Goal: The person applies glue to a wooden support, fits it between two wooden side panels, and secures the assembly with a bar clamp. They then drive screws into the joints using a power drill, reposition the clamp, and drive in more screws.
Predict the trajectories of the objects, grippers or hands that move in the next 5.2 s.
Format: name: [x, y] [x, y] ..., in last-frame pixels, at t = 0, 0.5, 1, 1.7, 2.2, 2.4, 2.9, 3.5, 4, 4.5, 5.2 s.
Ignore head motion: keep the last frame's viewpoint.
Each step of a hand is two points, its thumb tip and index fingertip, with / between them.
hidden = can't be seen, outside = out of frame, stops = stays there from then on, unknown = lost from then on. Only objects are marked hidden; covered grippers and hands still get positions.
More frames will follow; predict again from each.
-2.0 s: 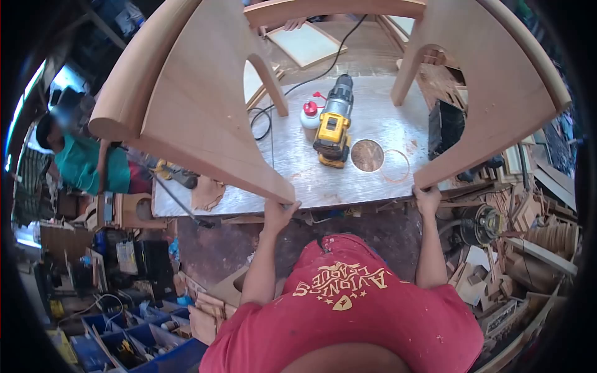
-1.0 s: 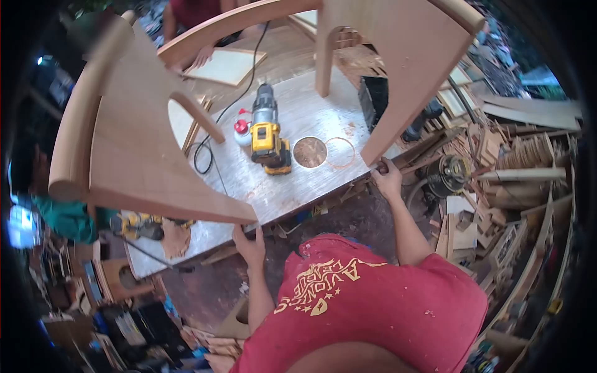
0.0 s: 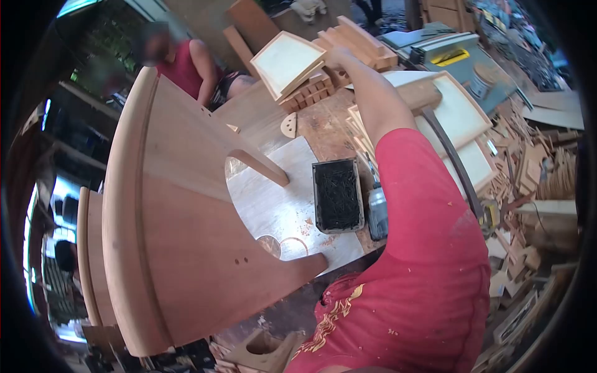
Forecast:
curved wooden support rail: hidden hidden hidden [347, 45] outside hidden [299, 347] outside outside [201, 352] [198, 335]
left hand: [293, 317]/[297, 323] [309, 317]/[314, 323] [315, 318]/[320, 324] [320, 326]/[324, 330] [298, 336]/[299, 335] [291, 339]/[293, 337] outside outside [211, 366]/[206, 367] [208, 349]/[203, 348] [203, 338]/[196, 336]
right hand: [326, 63]/[323, 55] [308, 79]/[321, 71] [327, 90]/[333, 81] [374, 32]/[373, 20] unknown

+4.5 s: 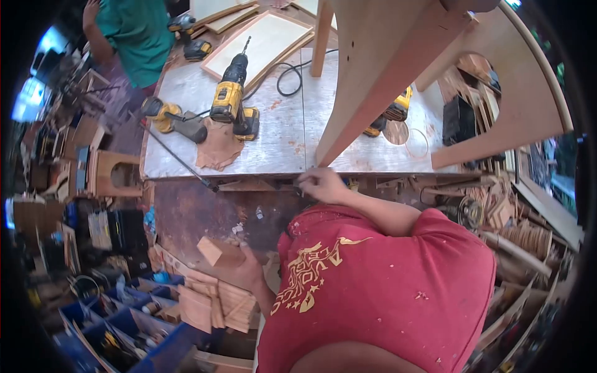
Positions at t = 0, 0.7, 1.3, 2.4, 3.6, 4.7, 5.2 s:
curved wooden support rail: [222, 254] [247, 217] [235, 279] [335, 262] [403, 236] [389, 249] [404, 226]
wood glue bottle with red cap: [353, 92] [345, 94] [329, 71] [472, 195] [493, 215] [485, 218] [486, 214]
left hand: [242, 247]/[229, 246] [256, 224]/[242, 217] [253, 270]/[243, 270] [334, 270]/[332, 261] [401, 248]/[403, 234] [391, 265]/[389, 250] [404, 249]/[401, 228]
right hand: [305, 186]/[304, 181] [336, 92]/[328, 79] [338, 72]/[326, 67] [509, 228]/[493, 194] [524, 235]/[518, 207] [512, 229]/[504, 213] [515, 228]/[508, 210]

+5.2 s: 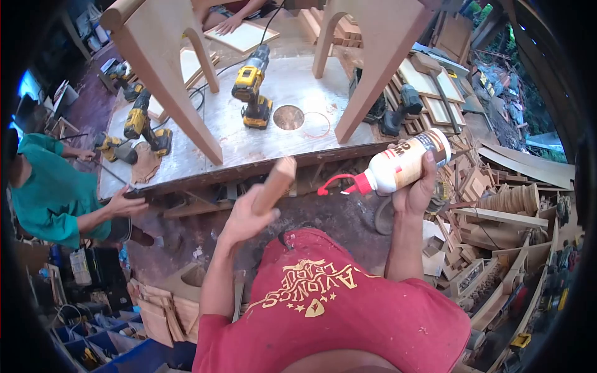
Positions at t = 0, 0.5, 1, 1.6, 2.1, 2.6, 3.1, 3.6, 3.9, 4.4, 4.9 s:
curved wooden support rail: [271, 189] [251, 193] [250, 191] [262, 203] [257, 199] [254, 198] [236, 204] [244, 202] [239, 200] [236, 197] [227, 207]
wood glue bottle with red cap: [404, 162] [411, 154] [383, 116] [318, 110] [333, 124] [343, 138] [388, 144] [369, 154] [363, 163] [351, 162] [342, 165]
left hand: [277, 215]/[272, 193] [207, 178]/[217, 185] [270, 196]/[247, 186] [271, 209]/[250, 196] [272, 205]/[248, 191] [272, 209]/[250, 194] [185, 207]/[195, 198] [199, 211]/[215, 203] [194, 218]/[208, 207] [192, 219]/[205, 207] [189, 223]/[204, 210]
right hand: [432, 154]/[416, 139] [438, 148]/[421, 131] [414, 110]/[388, 83] [310, 117]/[314, 77] [330, 147]/[332, 81] [349, 166]/[348, 94] [421, 143]/[400, 117] [407, 158]/[381, 125] [394, 171]/[383, 131] [373, 177]/[372, 124] [371, 183]/[348, 130]

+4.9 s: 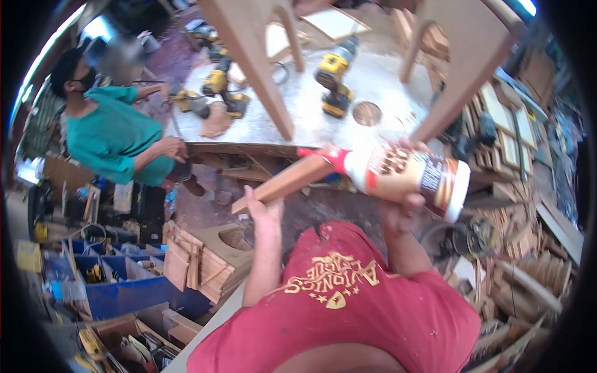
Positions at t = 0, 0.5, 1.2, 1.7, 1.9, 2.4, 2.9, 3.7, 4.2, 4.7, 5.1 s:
curved wooden support rail: [285, 182] [261, 205] [279, 179] [349, 120] [356, 93] [346, 43] [345, 37] [346, 43] [345, 49] [353, 42] [351, 39]
wood glue bottle with red cap: [403, 175] [399, 139] [399, 84] [391, 84] stops
wooden frame with two arched side panels: [243, 42] [243, 42] [243, 42] [243, 42] [243, 42] [243, 42] outside [241, 2] [230, 6] [236, 3] [236, 1]
left hand: [243, 186]/[261, 179] [224, 222]/[235, 214] [224, 202]/[232, 192] [273, 133]/[283, 125] [304, 142]/[295, 118] [263, 95]/[223, 81] [271, 77]/[249, 65] [256, 73]/[250, 63] [260, 57]/[252, 46] stops
right hand: [422, 201]/[417, 142] [414, 132]/[400, 122] [405, 94]/[387, 82] [365, 129]/[358, 102] [390, 88]/[369, 76] [417, 47]/[397, 25] [426, 46]/[405, 25] [428, 51]/[406, 30] [428, 45]/[415, 26] [424, 47]/[414, 29] [421, 44]/[409, 29]

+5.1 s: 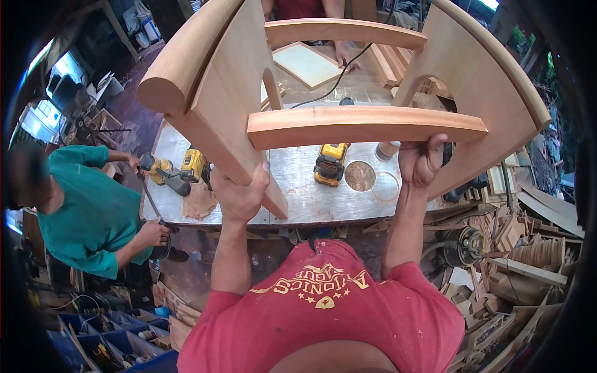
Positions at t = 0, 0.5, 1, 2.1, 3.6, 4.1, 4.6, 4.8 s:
wooden frame with two arched side panels: [224, 89] [225, 95] [223, 91] [233, 91] [245, 79] [245, 81] [239, 92] [245, 86]
left hand: [264, 165]/[252, 152] [263, 164]/[249, 153] [265, 164]/[250, 151] [259, 135]/[220, 129] [266, 132]/[230, 126] [269, 135]/[231, 125] [266, 134]/[239, 129] [270, 133]/[242, 129]
right hand: [447, 139]/[432, 114] [445, 137]/[432, 112] [445, 136]/[432, 112] [262, 143]/[263, 117] [273, 142]/[268, 115] [270, 141]/[268, 116] [272, 141]/[269, 115] [275, 138]/[273, 116]

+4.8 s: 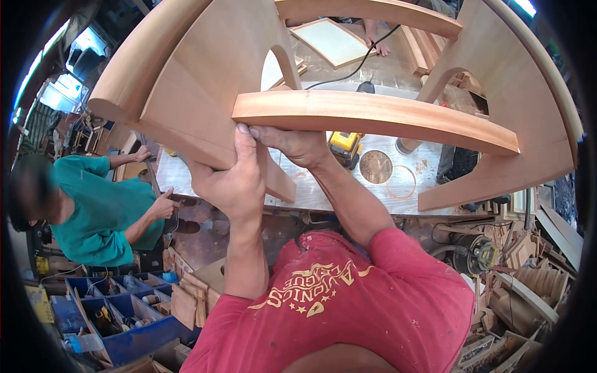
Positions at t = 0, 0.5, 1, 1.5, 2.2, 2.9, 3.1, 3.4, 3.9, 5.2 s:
curved wooden support rail: [378, 114] [374, 115] [372, 115] [381, 119] [386, 118] [392, 120] [393, 119] [392, 119] [394, 118] [388, 118]
wooden frame with two arched side panels: [207, 79] [203, 82] [201, 83] [198, 57] [288, 16] [294, 21] [295, 23] [298, 26] [303, 31] [294, 37]
left hand: [243, 125]/[216, 121] [243, 121]/[218, 119] [242, 125]/[212, 120] [212, 213]/[147, 203] [495, 164]/[486, 124] [500, 164]/[496, 133] [500, 163]/[495, 132] stops
right hand: [253, 130]/[255, 104] [254, 130]/[252, 104] [252, 130]/[252, 105] [285, 186]/[295, 130] [512, 167]/[527, 162] [512, 165]/[526, 167] stops

